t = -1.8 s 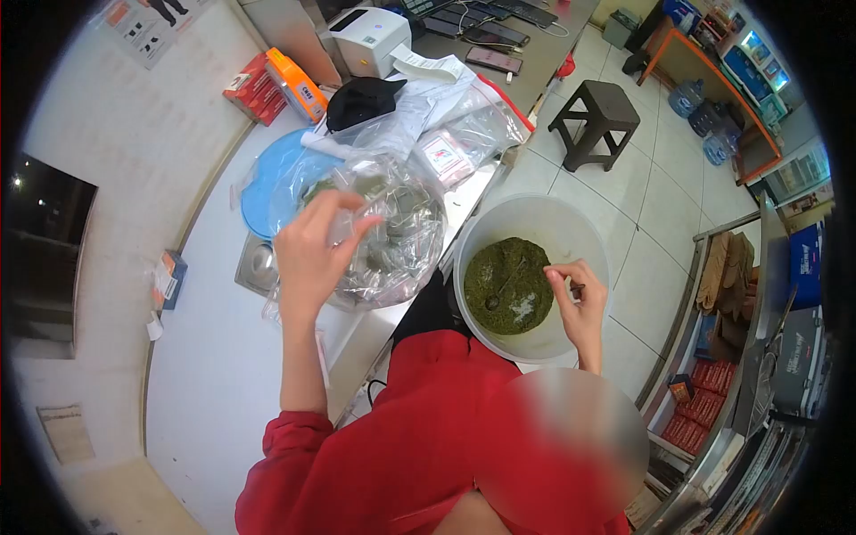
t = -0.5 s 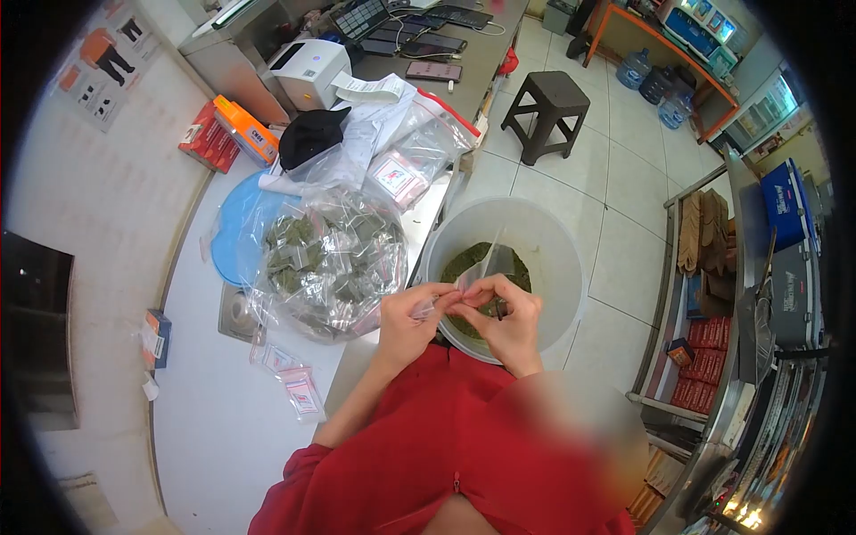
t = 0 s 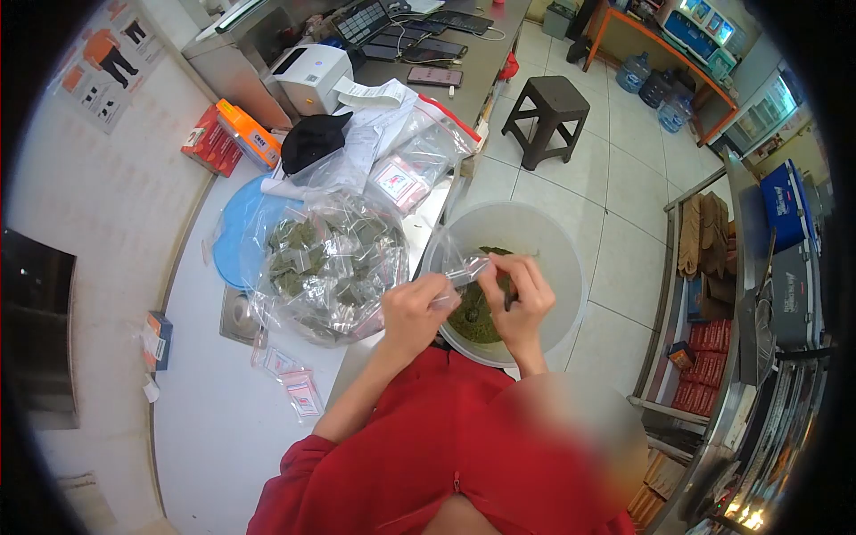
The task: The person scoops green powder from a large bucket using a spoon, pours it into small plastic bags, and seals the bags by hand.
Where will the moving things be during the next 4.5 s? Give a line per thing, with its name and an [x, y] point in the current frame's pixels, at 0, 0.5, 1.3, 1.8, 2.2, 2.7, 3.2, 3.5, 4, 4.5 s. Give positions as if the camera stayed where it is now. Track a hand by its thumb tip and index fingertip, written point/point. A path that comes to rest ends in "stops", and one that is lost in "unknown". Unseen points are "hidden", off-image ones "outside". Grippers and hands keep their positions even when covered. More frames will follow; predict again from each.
long black plastic spoon: [507, 292] [509, 339] [498, 338] [491, 334] [486, 330] [520, 289] [541, 274] [514, 318] [513, 279] [509, 293]
small clear zip bag: [457, 265] [456, 285] [439, 374] [417, 350] [417, 335] [460, 287] [473, 267] [471, 266] [480, 285] [475, 291]
left hand: [453, 288]/[442, 289] [445, 278]/[445, 281] [436, 400]/[460, 375] [413, 376]/[436, 347] [420, 355]/[432, 322] [478, 299]/[456, 270] [492, 275]/[468, 250] [469, 271]/[465, 251] [460, 275]/[465, 271] [468, 287]/[464, 281]
right hand: [488, 269]/[496, 255] [489, 309]/[484, 294] [510, 338]/[507, 336] [501, 320]/[500, 318] [501, 328]/[493, 326] [539, 306]/[533, 297] [555, 313]/[554, 294] [512, 324]/[508, 307] [498, 281]/[498, 277] [491, 291]/[491, 281]

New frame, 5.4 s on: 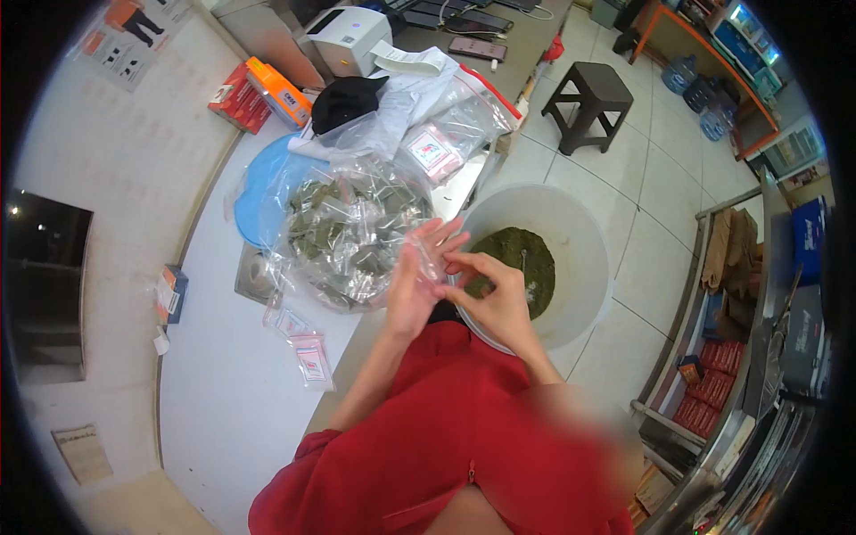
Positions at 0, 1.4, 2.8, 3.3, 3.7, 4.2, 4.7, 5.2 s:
long black plastic spoon: hidden [532, 285] [533, 293] [541, 330] [521, 325] [486, 264] [516, 309] [493, 295]
small clear zip bag: [432, 263] [506, 251] [504, 251] [468, 318] [449, 329] [437, 326] [441, 310] [438, 329]
left hand: [408, 243]/[437, 218] [500, 282]/[486, 261] [491, 271]/[477, 278] [481, 279]/[471, 243] [460, 348]/[460, 325] [438, 326]/[446, 315] [444, 313]/[451, 300] [440, 325]/[450, 317]
right hand: [443, 281]/[449, 267] [495, 274]/[505, 263] [511, 262]/[521, 243] [511, 336]/[494, 308] [533, 334]/[525, 323] [500, 279]/[498, 278] [542, 312]/[533, 310] [504, 301]/[503, 300]

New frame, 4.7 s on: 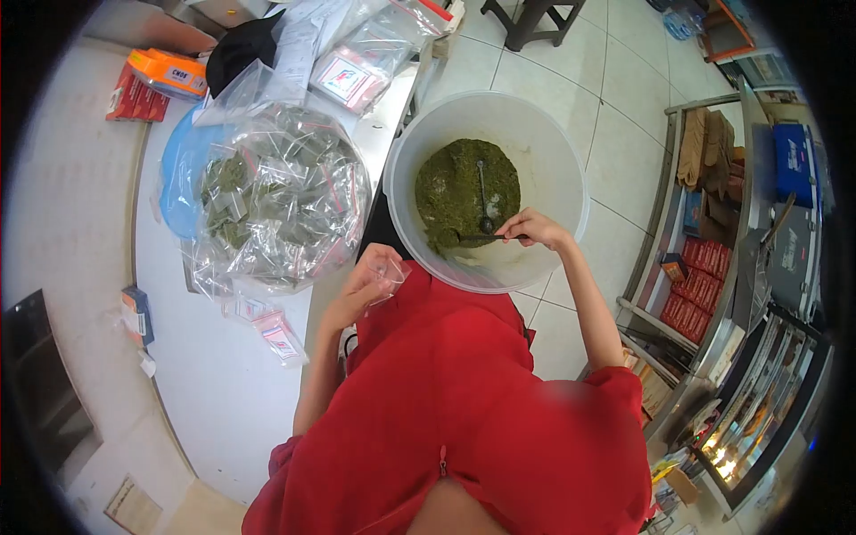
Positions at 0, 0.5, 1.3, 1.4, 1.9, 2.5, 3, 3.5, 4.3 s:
long black plastic spoon: [480, 238] [452, 221] [453, 206] [450, 202] [470, 242] [523, 208] [550, 208] [521, 199] [493, 227]
small clear zip bag: [387, 277] [387, 303] [414, 324] [415, 322] [383, 282] [454, 206] [464, 191] [474, 201] [431, 253]
left hand: [390, 284]/[397, 259] [386, 304]/[399, 282] [425, 352]/[427, 297] [426, 352]/[431, 297] [396, 305]/[386, 254] [471, 219]/[445, 184] [482, 203]/[454, 169] [457, 189]/[465, 173] [419, 242]/[414, 234]
right hand: [511, 238]/[500, 236] [465, 226]/[464, 224] [463, 212]/[464, 210] [463, 217]/[464, 214] [500, 237]/[490, 237] [555, 236]/[549, 221] [569, 251]/[576, 229] [497, 193]/[494, 180] [456, 238]/[457, 229]

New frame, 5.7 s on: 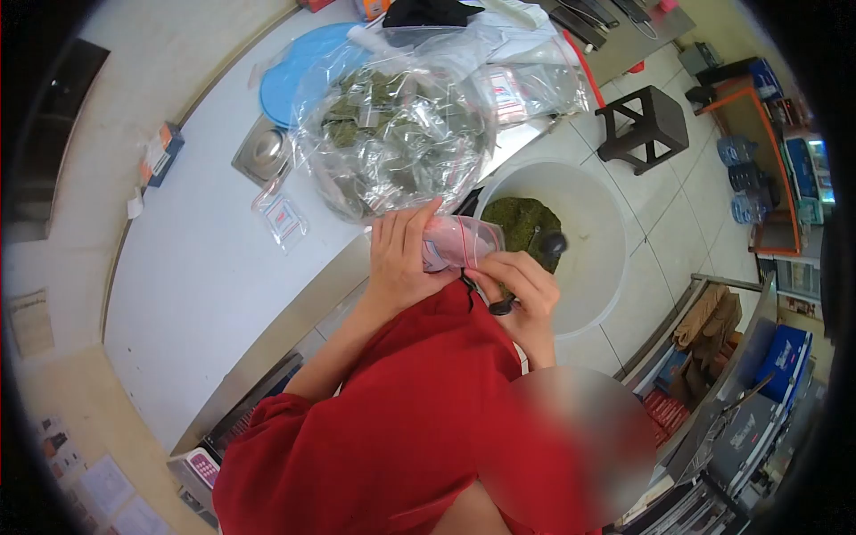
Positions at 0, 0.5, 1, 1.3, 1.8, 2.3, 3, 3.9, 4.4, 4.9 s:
long black plastic spoon: [527, 274] [552, 295] [551, 297] [551, 298] [539, 283] [515, 261] [536, 251] [572, 252] [541, 279] [548, 277]
labelled pack of zip bags: [448, 243] [482, 260] [482, 247] [486, 254] [463, 285] [452, 302] [447, 302] [323, 273] [306, 262] [306, 262]
bunch of empty zip bags: hidden hidden hidden hidden hidden hidden [482, 252] [532, 202] [485, 243] [470, 232]
left hand: [450, 263]/[435, 200] [490, 277]/[500, 215] [477, 265]/[490, 204] [488, 275]/[500, 226] [468, 293]/[484, 241] [457, 302]/[454, 256] [450, 303]/[447, 264] [323, 267]/[322, 224] [500, 239]/[506, 203] [503, 236]/[488, 235]
right hand: [480, 269]/[489, 255] [511, 271]/[526, 257] [522, 269]/[529, 256] [531, 268]/[535, 255] [523, 278]/[521, 247] [513, 270]/[499, 244] [516, 258]/[511, 233] [552, 198]/[550, 203] [506, 251]/[516, 239] [513, 262]/[521, 240]

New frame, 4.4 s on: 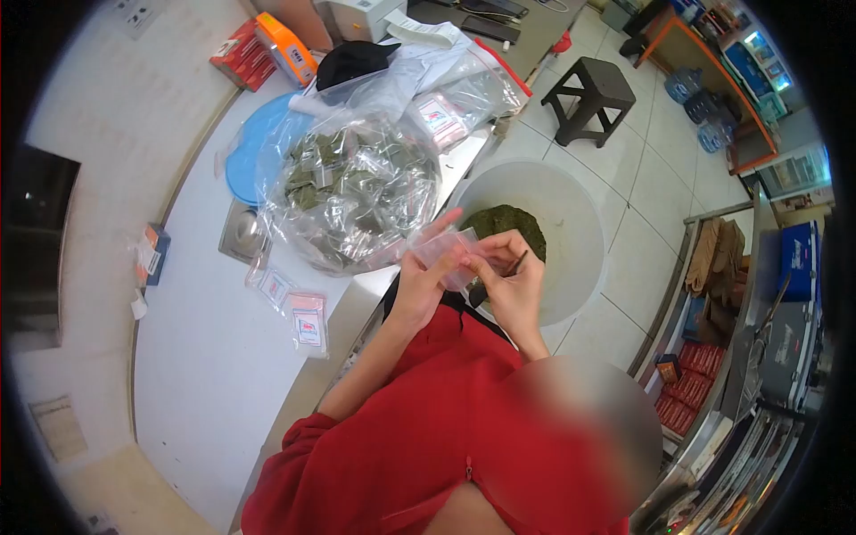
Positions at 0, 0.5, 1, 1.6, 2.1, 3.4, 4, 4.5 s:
long black plastic spoon: [506, 270] [515, 268] [538, 271] [510, 276] [538, 262] [491, 226] [506, 270] [502, 284]
bunch of empty zip bags: [445, 255] [431, 250] [401, 237] [456, 256] [461, 261] [419, 307] [421, 264] [419, 273]
small clear zip bag: hidden hidden [512, 224] [478, 230] [502, 220] [441, 316] [439, 266] [435, 276]
left hand: [455, 247]/[454, 215] [461, 244]/[448, 248] [427, 222]/[434, 218] [480, 249]/[470, 252] [490, 243]/[481, 246] [427, 340]/[455, 306] [443, 295]/[451, 249] [446, 302]/[445, 253]
right hand: [465, 256]/[471, 243] [478, 264]/[478, 242] [498, 255]/[510, 241] [484, 260]/[486, 243] [505, 239]/[515, 217] [488, 243]/[490, 241] [523, 273]/[519, 274] [516, 281]/[509, 282]

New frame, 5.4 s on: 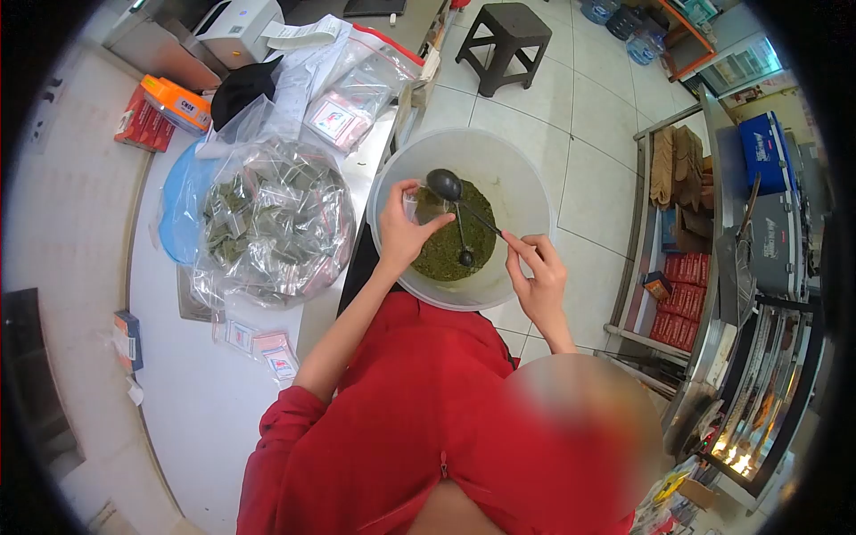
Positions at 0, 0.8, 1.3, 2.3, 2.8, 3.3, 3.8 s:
long black plastic spoon: [483, 222] [498, 221] [512, 221] [477, 231] [482, 204] [594, 259] [518, 223]
bunch of empty zip bags: [409, 207] [427, 216] [414, 212] [399, 229] [258, 242] [362, 250] [386, 229]
small clear zip bag: [429, 207] [459, 214] [460, 215] [437, 229] [301, 226] hidden hidden
left hand: [451, 218]/[416, 185] [450, 239]/[451, 200] [441, 206]/[442, 204] [432, 228]/[429, 219] [280, 218]/[279, 209] [372, 224]/[367, 196] [415, 216]/[418, 206]
right hand: [510, 252]/[508, 233] [476, 213]/[474, 203] [478, 212]/[480, 201] [447, 227]/[449, 218] [448, 206]/[432, 190] [486, 326]/[497, 288] [487, 211]/[489, 202]

